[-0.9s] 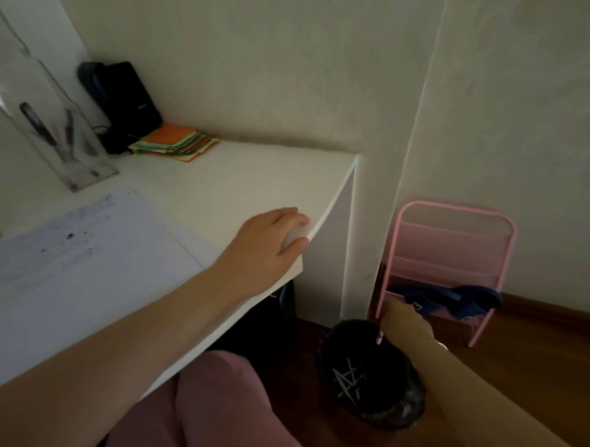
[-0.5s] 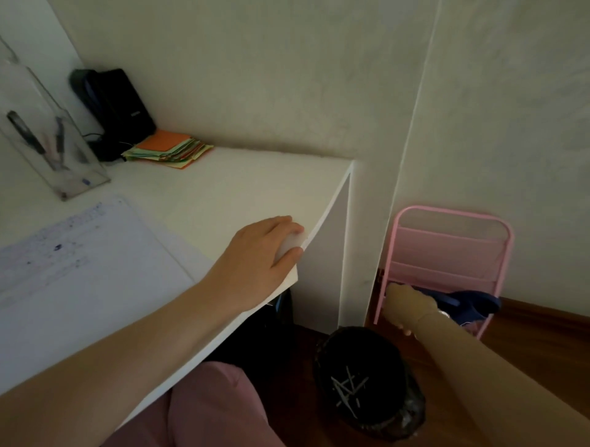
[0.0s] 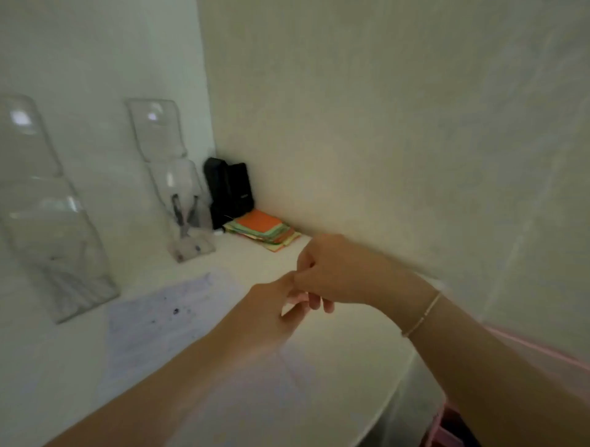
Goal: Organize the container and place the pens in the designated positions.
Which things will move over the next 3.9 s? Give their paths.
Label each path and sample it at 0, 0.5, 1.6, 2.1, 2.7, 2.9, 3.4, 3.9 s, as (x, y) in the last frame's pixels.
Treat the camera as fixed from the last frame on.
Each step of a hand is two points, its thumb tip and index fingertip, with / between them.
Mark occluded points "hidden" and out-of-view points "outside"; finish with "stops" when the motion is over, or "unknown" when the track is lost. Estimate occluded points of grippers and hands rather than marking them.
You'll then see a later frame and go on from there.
clear lidded container of white pens: (60, 249) (60, 249) (28, 246) (28, 255) (35, 253) stops
clear lidded container of dark and pink pens: (183, 210) (183, 210) (183, 210) (183, 210) (183, 210) (183, 210) (177, 208) (169, 223)
left hand: (312, 299)/(318, 298) outside outside/(13, 170) outside/(19, 183) (16, 66)/(19, 54) (138, 98)/(113, 90) (164, 131)/(154, 115) (155, 195)/(165, 132)
right hand: (298, 285)/(307, 300) (20, 108)/(36, 117) outside (17, 226)/outside (180, 114)/(192, 117) (177, 164)/(183, 167) (192, 181)/(188, 171) (187, 183)/(173, 178)

